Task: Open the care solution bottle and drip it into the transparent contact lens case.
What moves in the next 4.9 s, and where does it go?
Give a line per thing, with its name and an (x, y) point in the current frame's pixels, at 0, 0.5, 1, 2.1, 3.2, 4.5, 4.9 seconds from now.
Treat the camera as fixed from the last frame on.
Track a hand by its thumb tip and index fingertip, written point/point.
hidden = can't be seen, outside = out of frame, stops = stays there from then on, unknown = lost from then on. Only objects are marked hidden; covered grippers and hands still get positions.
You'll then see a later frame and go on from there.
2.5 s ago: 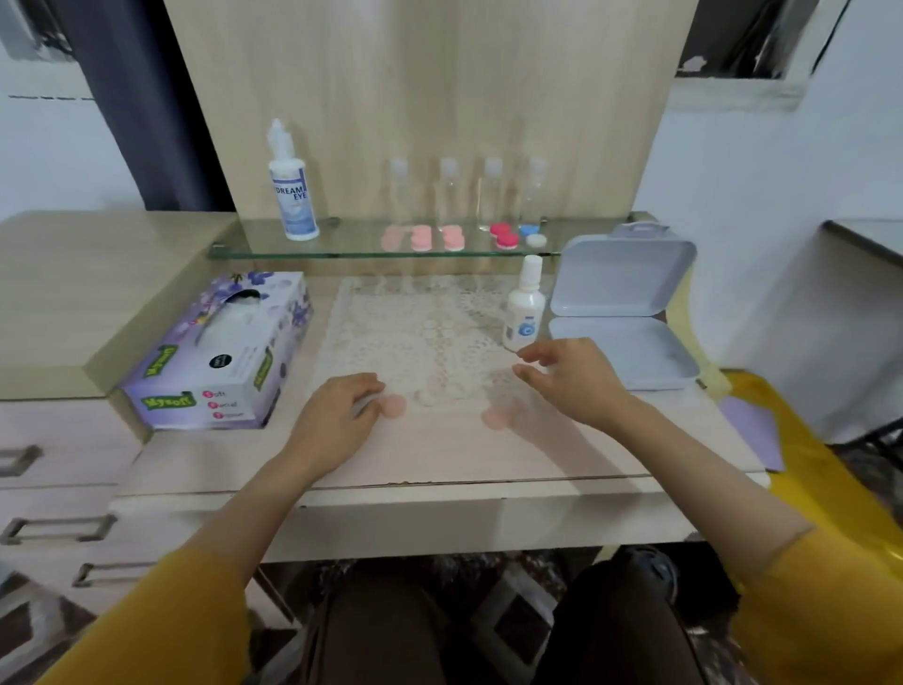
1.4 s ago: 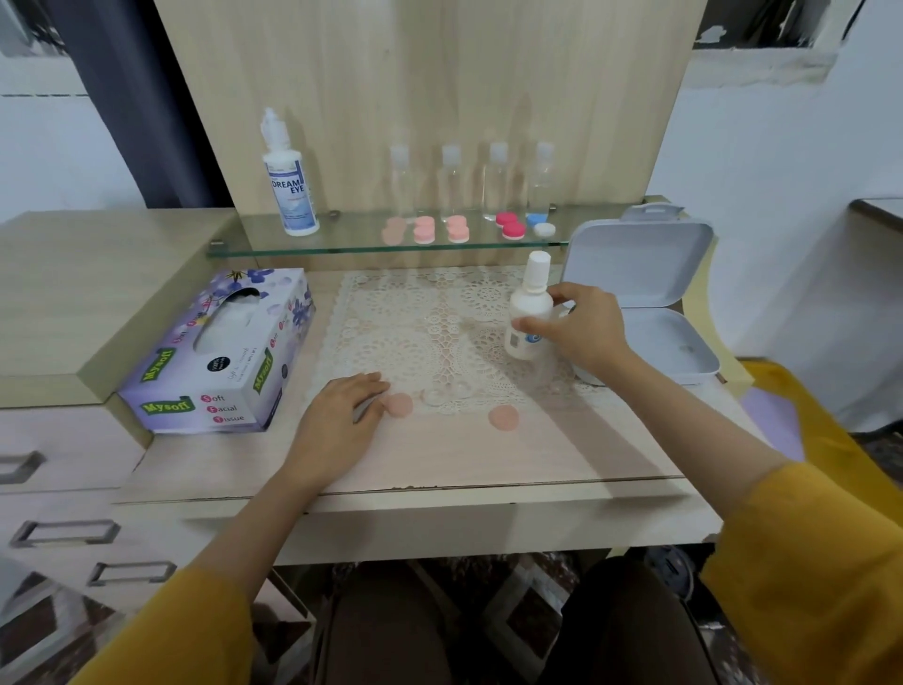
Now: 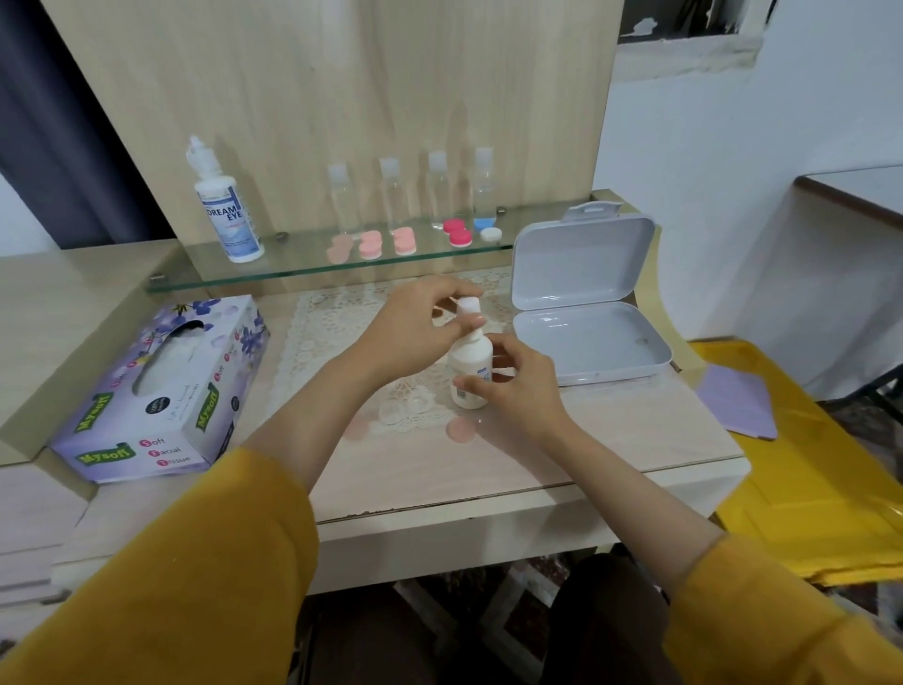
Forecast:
small white solution bottle: (471, 367) (470, 367) (469, 368) (440, 381) (427, 376) (465, 370) (460, 372)
white bottle cap: (468, 309) (463, 288) (322, 404) (313, 402) stops
left hand: (474, 313)/(485, 289) (482, 287)/(462, 283) (331, 408)/(330, 390) (399, 423)/(392, 402) (397, 421)/(392, 404) (402, 419)/(395, 396) (399, 420)/(394, 396)
right hand: (455, 378)/(472, 340) (454, 378)/(471, 338) (458, 385)/(470, 349) (463, 384)/(438, 349) (445, 366)/(409, 342) (483, 373)/(450, 334) (477, 369)/(446, 337)

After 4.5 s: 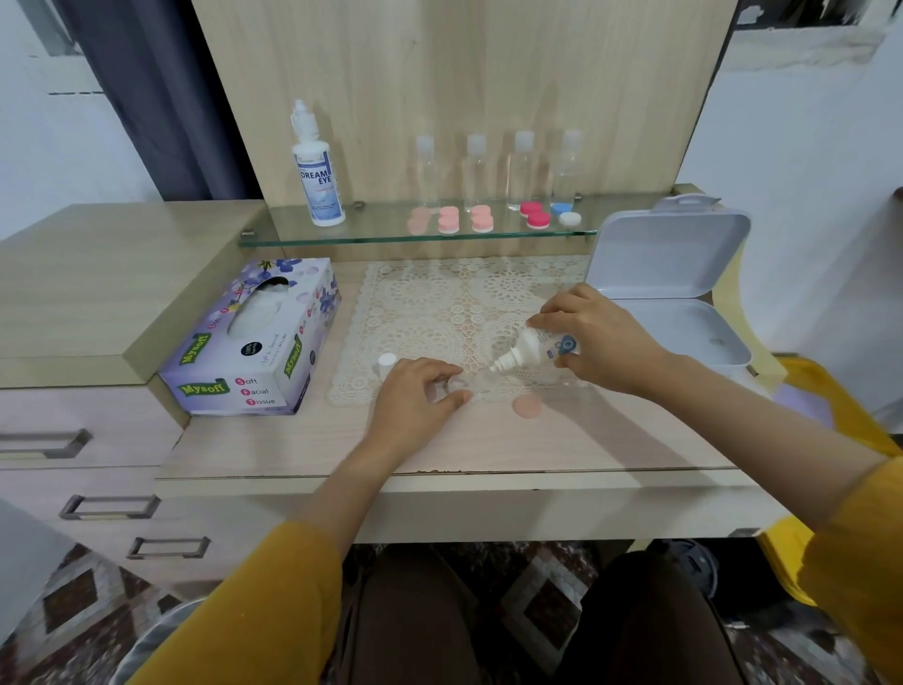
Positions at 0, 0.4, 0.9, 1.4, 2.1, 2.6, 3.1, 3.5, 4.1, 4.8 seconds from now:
white bottle cap: (387, 364) (387, 364) (387, 364) (387, 364) (389, 364) (498, 291) (560, 283) (561, 293) stops
left hand: (470, 389)/(463, 368) (467, 390)/(462, 367) (466, 388)/(461, 367) (466, 388)/(461, 367) (394, 369)/(392, 342) (508, 303)/(505, 271) (565, 299)/(573, 265) (558, 306)/(582, 278) (577, 304)/(580, 280) (573, 304)/(573, 279)
right hand: (554, 354)/(525, 312) (550, 349)/(521, 314) (546, 348)/(519, 314) (547, 359)/(526, 315) (538, 364)/(564, 326) (536, 371)/(561, 317) stops

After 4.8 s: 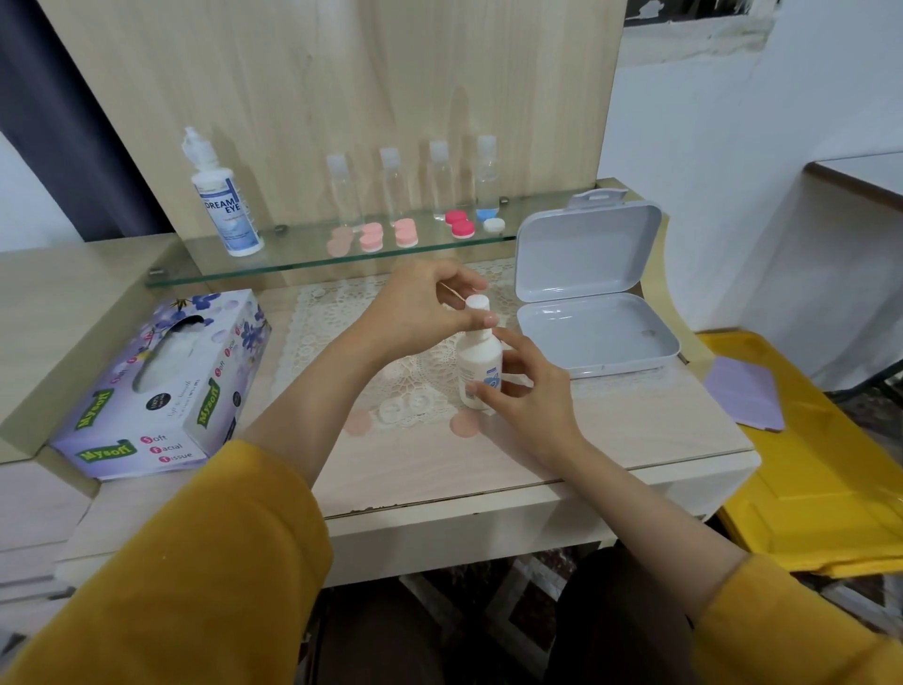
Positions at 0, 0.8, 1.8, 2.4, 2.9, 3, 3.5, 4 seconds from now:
small white solution bottle: (480, 367) (492, 320) (484, 315) stops
white bottle cap: (477, 308) (500, 266) (487, 264) stops
pale pink lens case lid: (358, 421) (358, 421) (353, 421) (381, 408) (390, 410) stops
left hand: (493, 317)/(491, 291) (374, 421)/(359, 391) (372, 424)/(358, 405) (396, 408)/(394, 389) (397, 408)/(401, 383) (395, 413)/(405, 383) (398, 414)/(400, 386) (398, 416)/(401, 389)
right hand: (471, 386)/(487, 330) (477, 326)/(500, 285) (457, 364)/(473, 338) (408, 407)/(414, 383) stops

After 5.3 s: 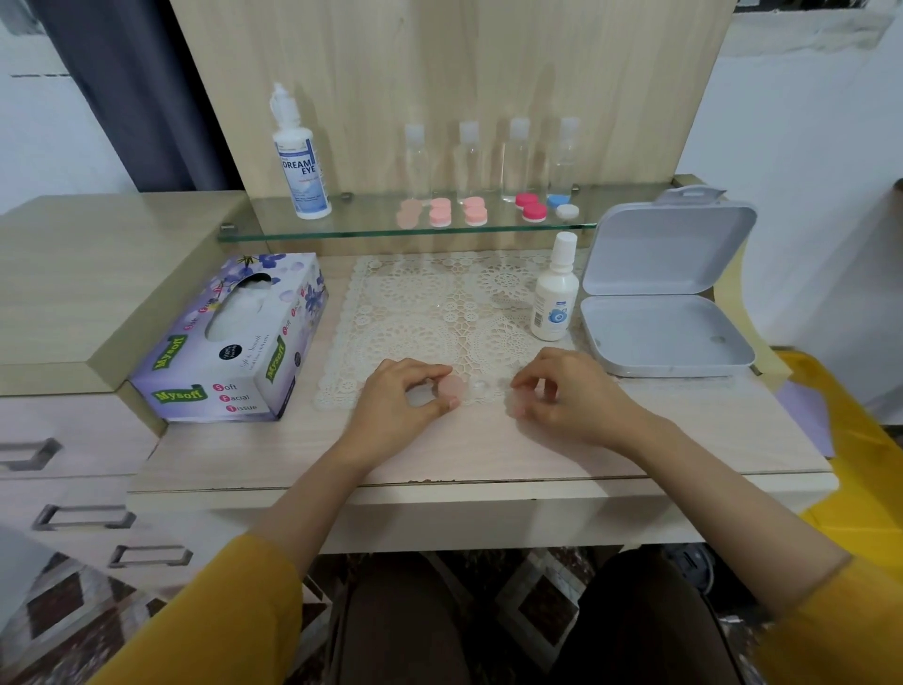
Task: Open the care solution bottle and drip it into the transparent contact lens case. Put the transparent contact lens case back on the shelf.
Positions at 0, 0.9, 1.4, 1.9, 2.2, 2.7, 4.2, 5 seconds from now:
transparent contact lens case: (466, 388) (465, 390) (467, 392) (467, 393) (467, 392) (467, 395) (499, 229) (502, 202)
pale pink lens case lid: (450, 386) (451, 389) (451, 389) (453, 390) (453, 389) (453, 392) (489, 216) (497, 195)
pale pink lens case lid: (521, 403) (481, 386) (482, 388) (483, 390) (483, 391) (481, 393) (507, 236) (507, 207)
left hand: (457, 395)/(454, 363) (459, 394)/(456, 370) (462, 393)/(458, 370) (461, 393)/(461, 370) (463, 393)/(460, 371) (462, 394)/(462, 372) (434, 338)/(423, 311) (431, 338)/(422, 310)
right hand: (514, 397)/(508, 384) (471, 388)/(491, 382) (461, 394)/(480, 383) (470, 402)/(483, 385) (473, 394)/(465, 379) (471, 400)/(492, 387) (506, 240)/(504, 230) (505, 207)/(513, 205)

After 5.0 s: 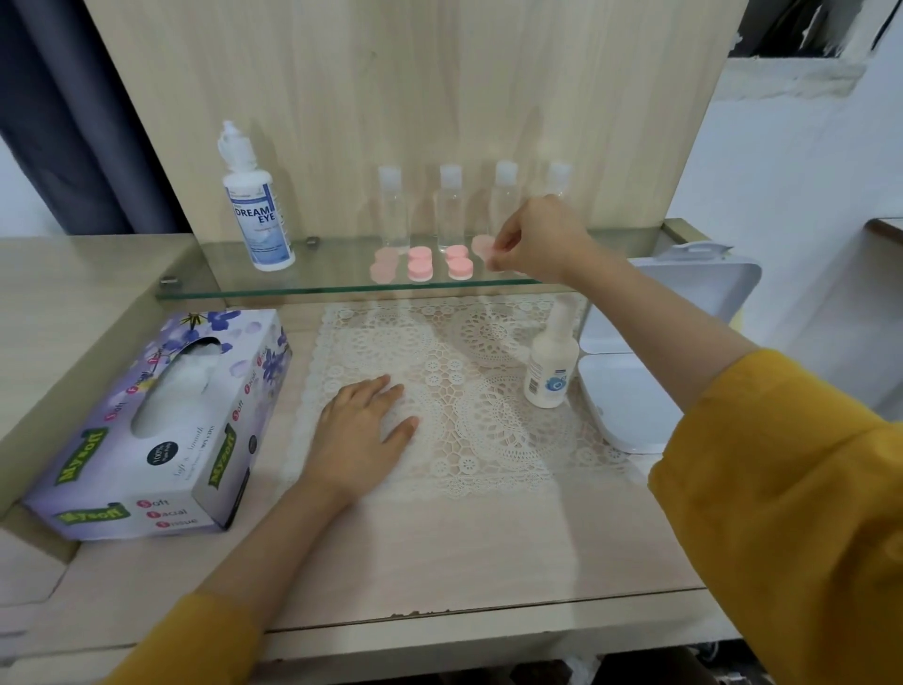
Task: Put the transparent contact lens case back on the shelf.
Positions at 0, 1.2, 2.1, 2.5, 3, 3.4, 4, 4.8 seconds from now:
white contact lens case: hidden hidden (520, 262) (522, 249) (486, 328) (468, 483) (464, 494) (463, 494)
hot pink lens case lid: (515, 251) (515, 251) (515, 251) (513, 236) (469, 310) (449, 471) (444, 490) (443, 491)
hot pink lens case lid: hidden hidden (522, 265) (528, 252) (501, 332) (488, 483) stops
left hand: (413, 408)/(401, 372) (414, 410)/(402, 373) (416, 410)/(402, 377) (416, 416)/(403, 379) (406, 420)/(400, 393) (413, 473)/(413, 445) (449, 495)/(452, 455) (463, 502)/(461, 461)
right hand: (493, 260)/(501, 257) (494, 264)/(497, 245) (518, 273)/(507, 256) (526, 263)/(513, 244) (498, 350)/(474, 318) (491, 485)/(458, 472) (473, 501)/(471, 471) (478, 498)/(469, 473)

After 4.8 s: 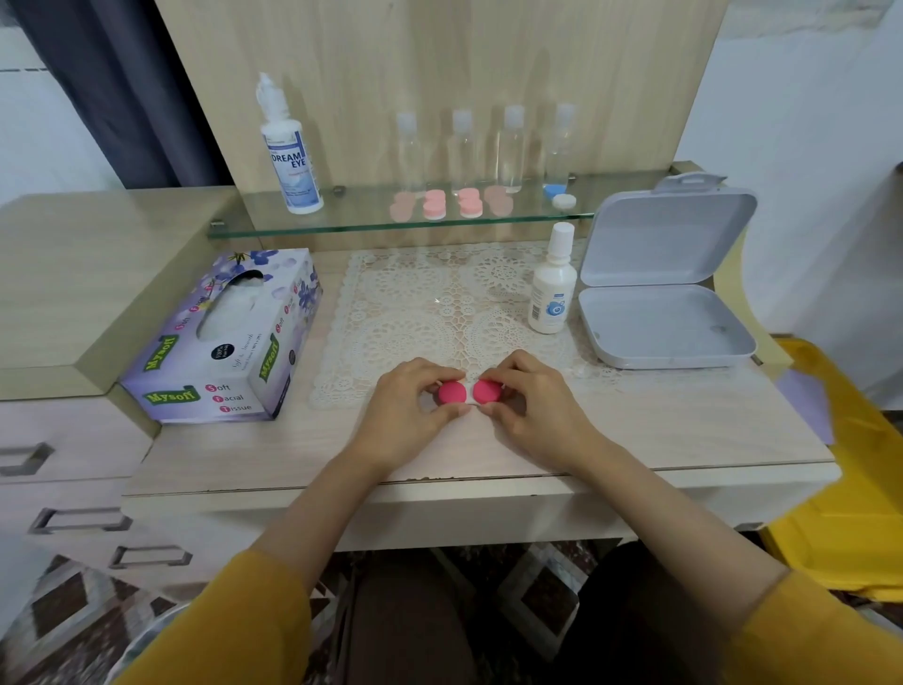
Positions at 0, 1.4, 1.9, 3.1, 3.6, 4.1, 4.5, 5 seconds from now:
hot pink lens case lid: (451, 393) (447, 380) (411, 393) (418, 401) stops
hot pink lens case lid: (487, 391) (484, 391) (484, 391) (485, 392) (485, 392) (484, 392) (484, 391) (506, 374)
left hand: (469, 403)/(468, 370) (472, 386)/(448, 374) (430, 406)/(421, 375) (464, 401)/(454, 382) stops
right hand: (482, 401)/(475, 382) (476, 400)/(471, 383) (479, 401)/(472, 379) (481, 404)/(469, 392) (481, 400)/(460, 380) (473, 404)/(472, 376) (467, 404)/(473, 380) (500, 382)/(496, 363)

